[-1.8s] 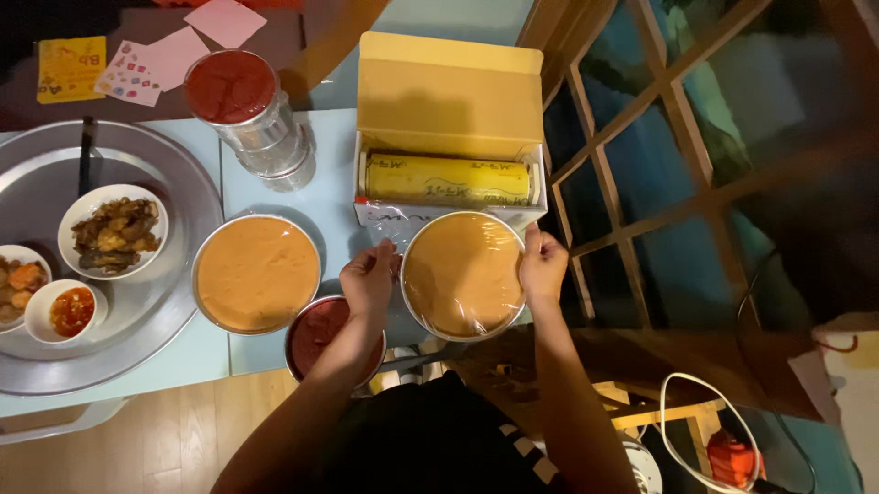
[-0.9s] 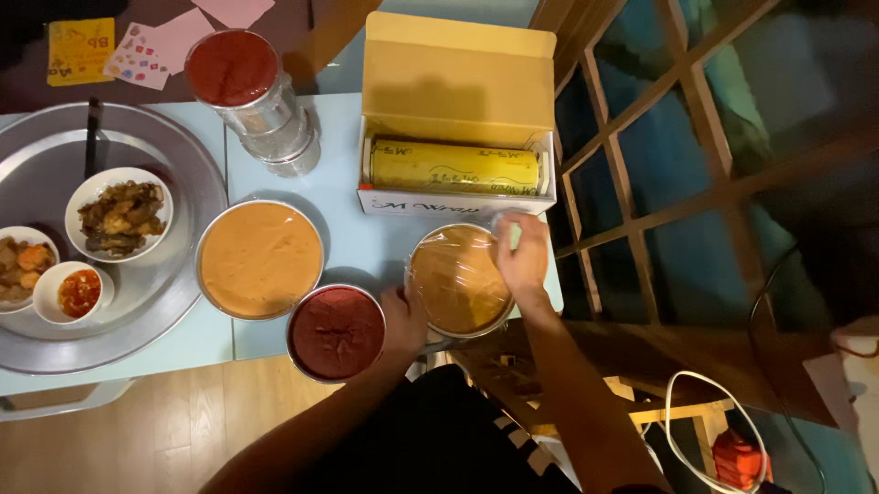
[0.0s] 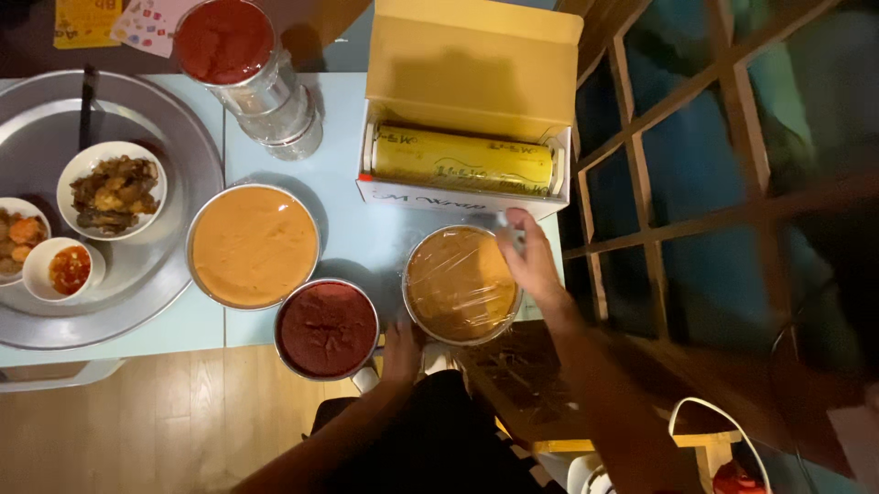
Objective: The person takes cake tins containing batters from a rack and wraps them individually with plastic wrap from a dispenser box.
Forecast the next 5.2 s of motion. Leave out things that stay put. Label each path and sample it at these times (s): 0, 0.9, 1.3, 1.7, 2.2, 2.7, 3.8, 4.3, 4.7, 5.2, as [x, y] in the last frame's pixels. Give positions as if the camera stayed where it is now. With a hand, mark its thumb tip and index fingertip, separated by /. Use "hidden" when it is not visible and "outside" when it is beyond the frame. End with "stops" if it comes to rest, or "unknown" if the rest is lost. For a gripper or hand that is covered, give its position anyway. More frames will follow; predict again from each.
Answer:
wide round tin of orange cake: [461, 284] [451, 279] [314, 243] [215, 264] [237, 253] [225, 240] stops
round tin of red cake: [327, 329] [327, 329] [327, 329] [327, 329] [327, 329] [322, 331] [437, 257] stops
small orange slide cutter: [365, 177] [365, 177] [365, 177] [365, 177] [365, 177] [365, 177] [365, 177] [365, 177] [365, 177] [386, 183]
clear plastic wrap sheet: hidden hidden hidden hidden hidden hidden [460, 173] [435, 272] [430, 253] [431, 255]
left hand: [417, 331]/[407, 318] [419, 330]/[378, 220] [293, 293]/[294, 283] [173, 311]/[254, 267] [203, 305]/[292, 262] [282, 351]/[293, 360] [375, 129]/[374, 131] [358, 320]/[354, 334] [361, 233]/[344, 246] [373, 195]/[381, 199]
right hand: [500, 241]/[504, 216] [480, 330]/[493, 211] [307, 219]/[312, 141] [86, 265]/[173, 181] [120, 259]/[186, 199] [346, 271]/[364, 259] [553, 161]/[546, 174] [512, 333]/[502, 340] [437, 271]/[437, 270] [382, 172]/[386, 176]

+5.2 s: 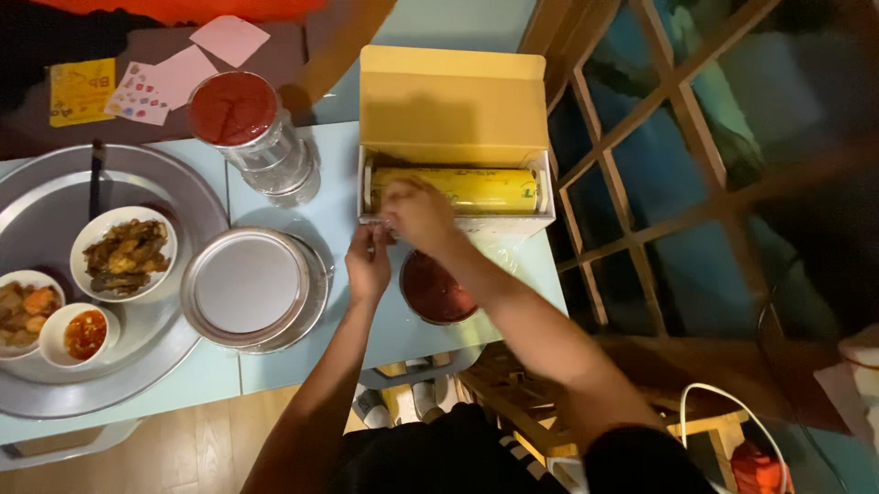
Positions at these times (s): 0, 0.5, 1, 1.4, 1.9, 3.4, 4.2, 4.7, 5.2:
round tin of red cake: [441, 284] [441, 284] [447, 291] [413, 314] [413, 323] [413, 324] [419, 326] [399, 320] [211, 289]
small orange slide cutter: [389, 218] [548, 214] stops
clear plastic wrap sheet: [438, 279] [446, 274] [446, 289] [409, 309] [409, 322] [412, 324] [418, 324] [398, 321] [207, 291]
left hand: [376, 230]/[384, 234] [405, 248]/[401, 262] [384, 261]/[405, 272] [351, 301]/[372, 312] [345, 330]/[368, 322] [344, 323]/[364, 336] [432, 377]/[404, 286] [422, 375]/[358, 297] [277, 323]/[117, 295]
right hand: [384, 208]/[389, 211] [502, 241]/[508, 255] [514, 254]/[503, 279] [459, 264]/[455, 287] [453, 280]/[455, 300] [451, 271]/[445, 285] [432, 368]/[410, 286] [418, 363]/[421, 270] [275, 325]/[257, 210]

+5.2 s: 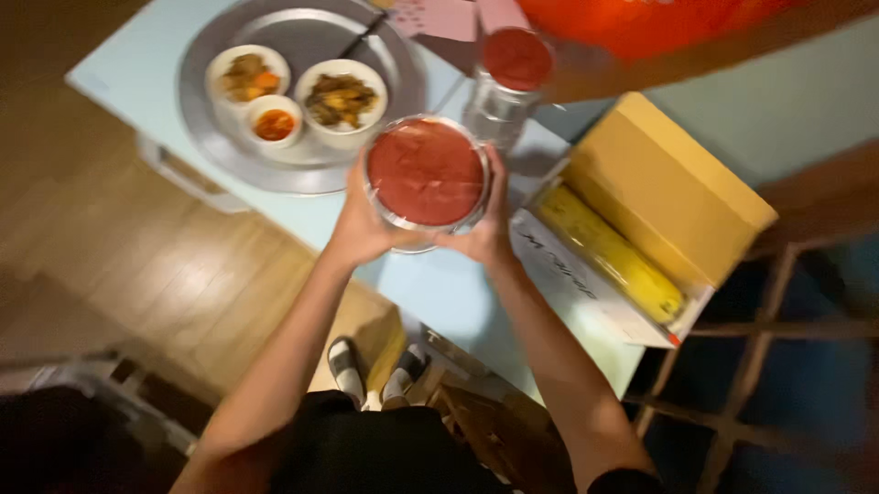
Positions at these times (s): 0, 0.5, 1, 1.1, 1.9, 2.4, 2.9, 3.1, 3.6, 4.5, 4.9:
round tin of red cake: [426, 173] [394, 179] hidden hidden hidden hidden hidden hidden hidden hidden hidden
clear plastic wrap sheet: [426, 172] [396, 175] hidden hidden hidden hidden hidden hidden hidden hidden hidden
left hand: [449, 234]/[378, 124] [275, 416]/[234, 346] outside outside outside outside unknown
right hand: [424, 234]/[497, 148] [375, 281]/[418, 272] outside outside outside outside unknown

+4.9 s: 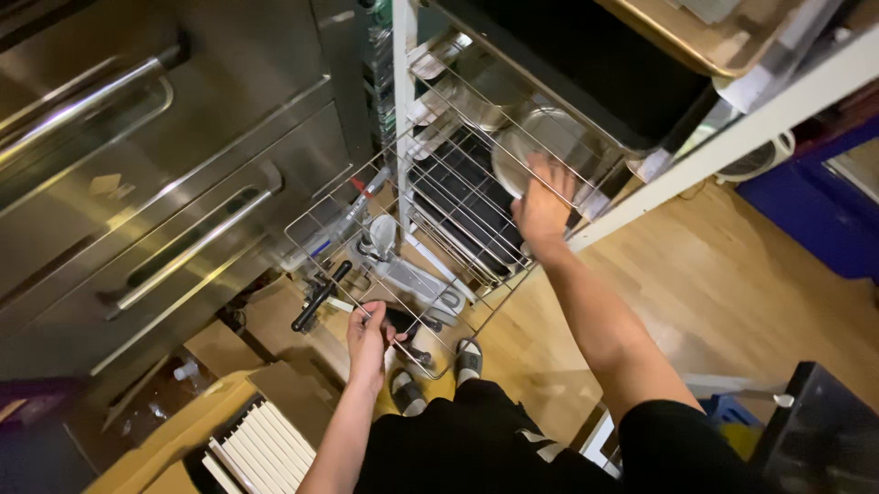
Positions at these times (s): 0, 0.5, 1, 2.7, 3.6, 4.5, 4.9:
large round tin of orange cake: [543, 151] [509, 280] outside hidden outside stops
small round tin of orange cake: [488, 85] [488, 85] [488, 85] hidden [555, 347] outside outside
metal wire rack shelf: [442, 217] [438, 244] [434, 216] [457, 216] [483, 166] hidden hidden
left hand: [381, 305]/[379, 307] [380, 305]/[374, 308] [394, 306]/[398, 317] [379, 304]/[390, 311] [440, 231]/[456, 251] outside outside
right hand: [521, 205]/[535, 154] [503, 353]/[547, 303] outside [489, 131]/[505, 95] [536, 408]/[594, 379] outside outside

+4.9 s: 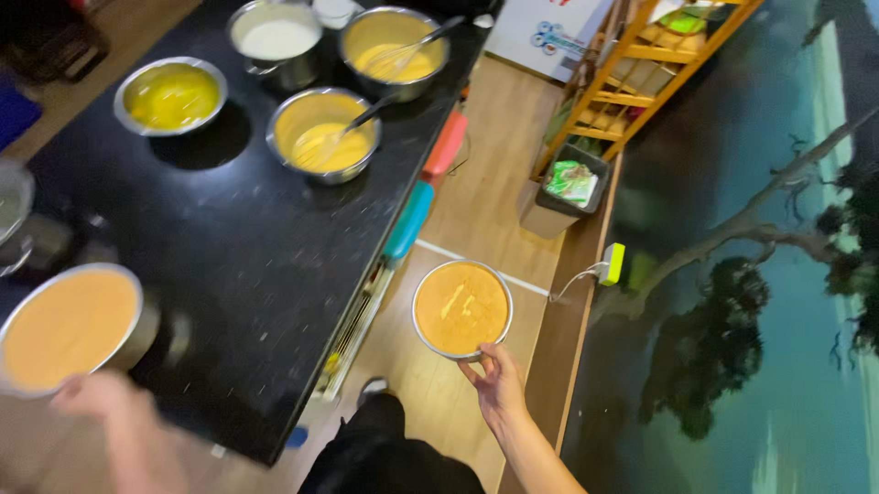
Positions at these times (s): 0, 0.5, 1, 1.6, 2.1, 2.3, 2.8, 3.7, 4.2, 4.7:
large round tin of orange cake: [74, 329] [240, 92] outside outside outside outside outside outside stops
small round tin of orange cake: [463, 310] [511, 129] outside outside outside outside outside stops
right hand: [481, 346]/[487, 347] [528, 161]/[531, 162] [605, 4]/[605, 9] outside outside outside outside outside outside outside

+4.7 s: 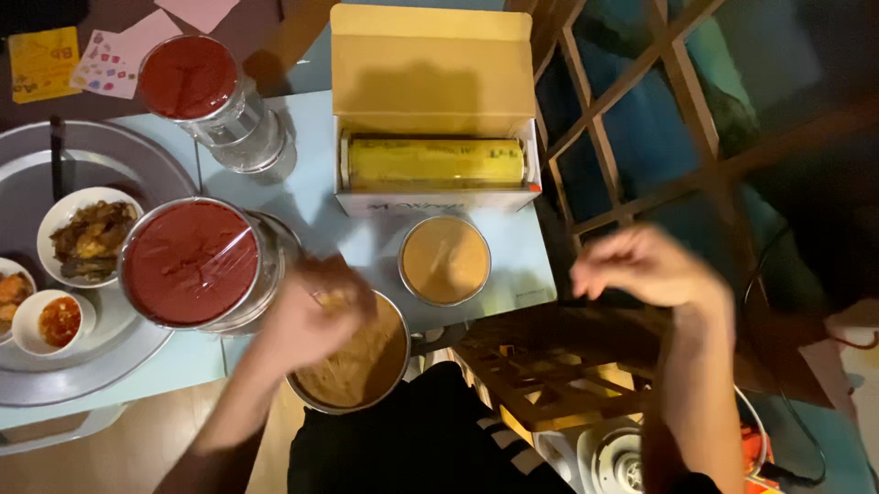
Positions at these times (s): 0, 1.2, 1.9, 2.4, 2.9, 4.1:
small round tin of orange cake: [444, 259] [444, 259] [444, 259] [444, 259] [444, 259] [474, 265]
small orange slide cutter: [534, 188] [534, 188] [466, 187] [345, 187] stops
clear plastic wrap sheet: [453, 254] [450, 247] [450, 243] [440, 241] [436, 245] [472, 265]
left hand: [359, 301]/[367, 316] [433, 243]/[424, 226] [463, 178]/[464, 182] [390, 207]/[350, 181] [373, 199]/[346, 202] [414, 252]/[416, 259]
right hand: [574, 271]/[580, 288] [516, 215]/[511, 210] [520, 197]/[511, 198] [521, 189]/[502, 201] [523, 209]/[498, 225] [526, 216]/[519, 242]

